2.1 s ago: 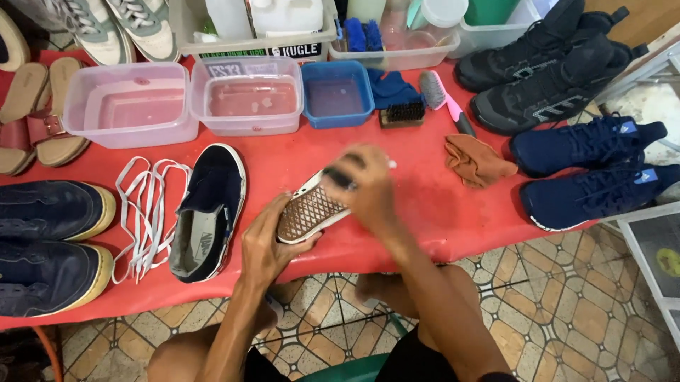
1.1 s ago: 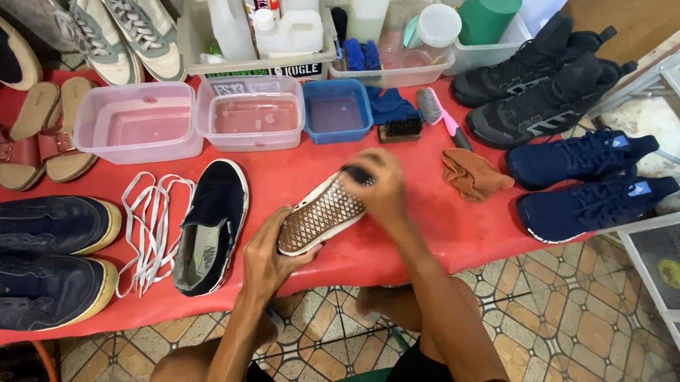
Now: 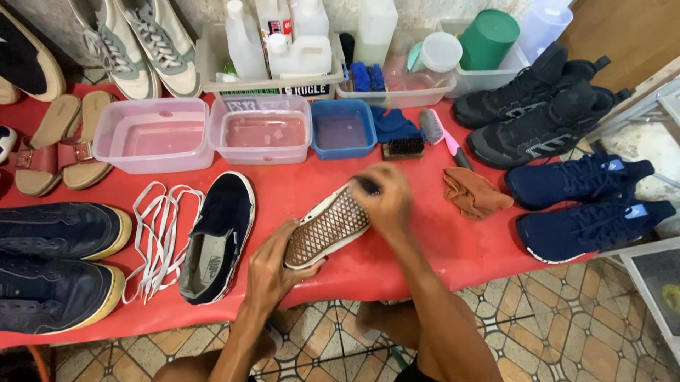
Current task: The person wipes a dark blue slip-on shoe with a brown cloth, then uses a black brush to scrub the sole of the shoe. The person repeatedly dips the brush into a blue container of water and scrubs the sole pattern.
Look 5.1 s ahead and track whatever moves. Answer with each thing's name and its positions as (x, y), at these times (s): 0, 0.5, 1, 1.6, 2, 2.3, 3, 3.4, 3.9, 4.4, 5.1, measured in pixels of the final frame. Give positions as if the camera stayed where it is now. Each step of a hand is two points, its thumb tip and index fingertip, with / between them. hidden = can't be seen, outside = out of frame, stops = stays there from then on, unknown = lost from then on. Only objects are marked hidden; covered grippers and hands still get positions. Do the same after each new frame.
dark blue slip-on shoe: (329, 225) (327, 231) (322, 228) (318, 224) (319, 222) (319, 221) (319, 221) (315, 221) (319, 223) stops
black scrubbing brush: (368, 186) (355, 197) (360, 206) (334, 236) (341, 233) (376, 205) (383, 205) (363, 220) (372, 198) (351, 218) (372, 191)
left hand: (320, 258)/(298, 228) (321, 259)/(299, 228) (319, 256)/(293, 223) (313, 255)/(284, 219) (313, 251)/(288, 220) (314, 251)/(288, 217) (311, 252)/(284, 218) (310, 253)/(283, 219) (313, 257)/(288, 218) stops
right hand: (349, 188)/(360, 181) (337, 199)/(344, 188) (344, 209)/(350, 197) (319, 244)/(325, 228) (326, 242)/(330, 226) (359, 211)/(366, 200) (369, 215)/(374, 202) (351, 230)/(356, 214) (360, 209)/(364, 194) (337, 226)/(340, 207) (355, 195)/(362, 184)

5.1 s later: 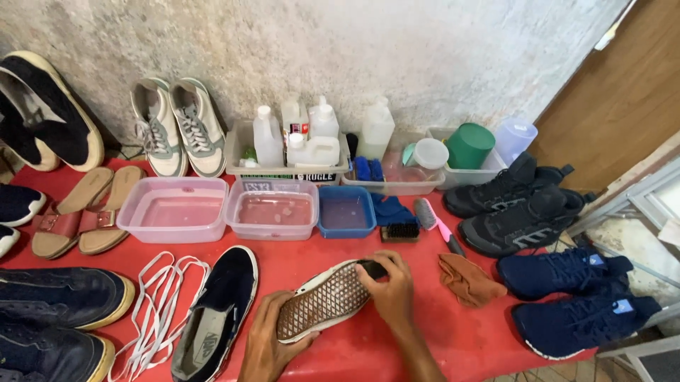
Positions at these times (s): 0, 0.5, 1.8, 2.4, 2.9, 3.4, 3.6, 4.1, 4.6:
dark blue slip-on shoe: (324, 300) (322, 303) (313, 299) (315, 299) (323, 289) (328, 290) (332, 290) (335, 289) (329, 296)
black scrubbing brush: (372, 270) (360, 278) (330, 304) (341, 292) (335, 298) (336, 299) (366, 269) (369, 257) (351, 278)
left hand: (314, 334)/(294, 294) (314, 336)/(293, 296) (314, 335)/(292, 295) (314, 333)/(292, 292) (318, 324)/(299, 287) (326, 325)/(308, 286) stops
right hand: (356, 273)/(362, 262) (341, 285)/(350, 271) (315, 332)/(308, 297) (325, 311)/(330, 282) (319, 309)/(324, 287) (322, 310)/(328, 290) (345, 276)/(354, 263) (349, 265)/(354, 245) (335, 283)/(338, 262)

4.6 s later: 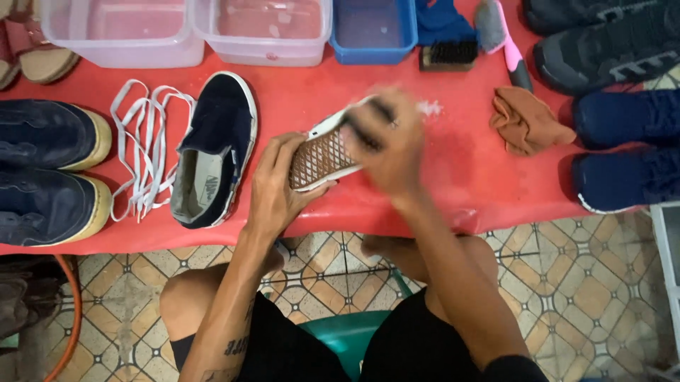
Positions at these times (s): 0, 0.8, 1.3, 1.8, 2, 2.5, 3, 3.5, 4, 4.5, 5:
black scrubbing brush: (368, 126) (392, 103) (402, 99) (369, 122) (361, 127) (364, 134) (361, 145) (386, 120) (402, 118) (414, 116) (359, 159)
left hand: (333, 181)/(306, 137) (334, 182)/(306, 141) (334, 181)/(307, 142) (333, 182)/(306, 143) (330, 181)/(306, 142) (332, 179)/(307, 141) (331, 182)/(306, 141) (329, 180)/(302, 138) (327, 179)/(296, 136) stops
right hand: (345, 132)/(351, 103) (360, 118)/(371, 90) (373, 108)/(383, 85) (342, 127)/(348, 103) (336, 145)/(339, 117) (341, 150)/(343, 123) (342, 160)/(344, 137) (360, 139)/(367, 111) (374, 131)/(384, 106) (387, 131)/(397, 106) (345, 167)/(349, 146)

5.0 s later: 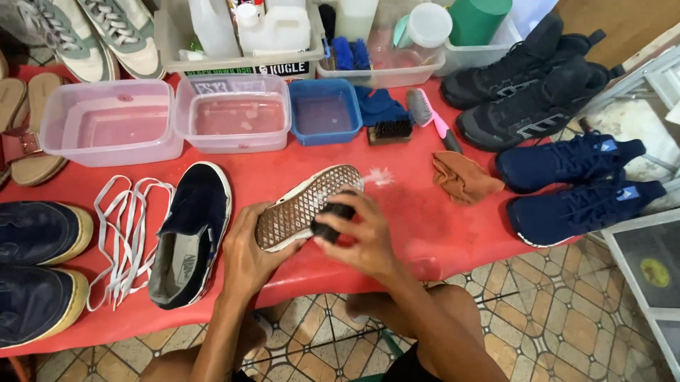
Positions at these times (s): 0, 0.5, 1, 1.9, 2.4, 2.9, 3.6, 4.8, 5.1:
black scrubbing brush: (333, 220) (335, 197) (343, 173) (353, 169) (365, 166) (348, 177) (327, 194) (328, 224) (350, 196)
right hand: (321, 228)/(322, 210) (320, 209)/(320, 189) (324, 184)/(327, 167) (333, 180)/(337, 162) (344, 173)/(349, 153) (327, 180)/(333, 162) (311, 203)/(311, 184) (315, 236)/(314, 215) (333, 207)/(338, 186)

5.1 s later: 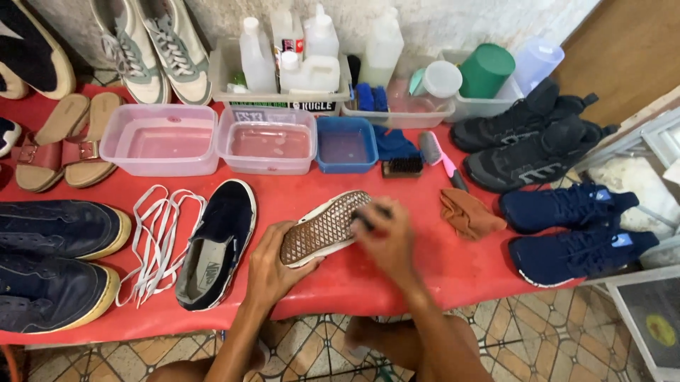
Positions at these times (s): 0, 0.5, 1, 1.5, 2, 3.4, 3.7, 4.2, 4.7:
dark blue slip-on shoe: (325, 229) (325, 226) (320, 231) (320, 229) (325, 230) (329, 236) (337, 224) (317, 241) (320, 236)
black scrubbing brush: (370, 218) (353, 239) (340, 238) (338, 233) (354, 205) (361, 207) (325, 241) (338, 228) (344, 223)
right hand: (353, 227)/(360, 208) (338, 247)/(341, 228) (329, 249)/(329, 226) (327, 242)/(327, 222) (341, 215)/(343, 195) (344, 219)/(347, 198) (315, 250)/(312, 229) (326, 237)/(326, 215) (331, 233)/(332, 211)

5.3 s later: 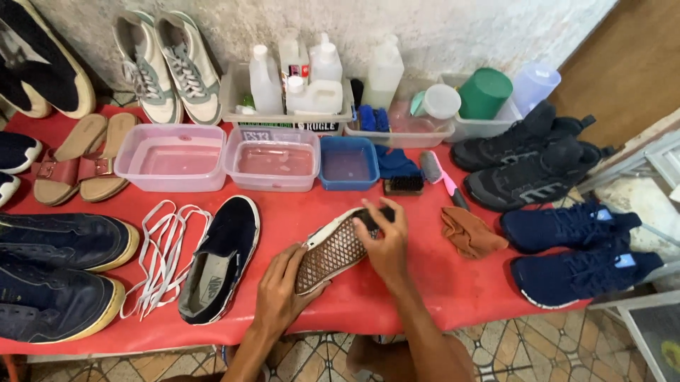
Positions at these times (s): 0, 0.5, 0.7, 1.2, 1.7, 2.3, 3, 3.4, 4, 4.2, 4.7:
black scrubbing brush: (374, 218) (377, 212) (333, 245) (363, 220) (366, 220) (383, 218) (316, 264) (295, 269) (312, 254) (319, 253) (295, 269)
right hand: (353, 225)/(360, 203) (355, 221)/(363, 202) (326, 255)/(324, 233) (346, 230)/(351, 211) (349, 230)/(354, 213) (365, 224)/(372, 207) (305, 274)/(304, 250) (285, 281)/(283, 256) (297, 266)/(295, 241) (302, 258)/(301, 236) (281, 282)/(278, 256)

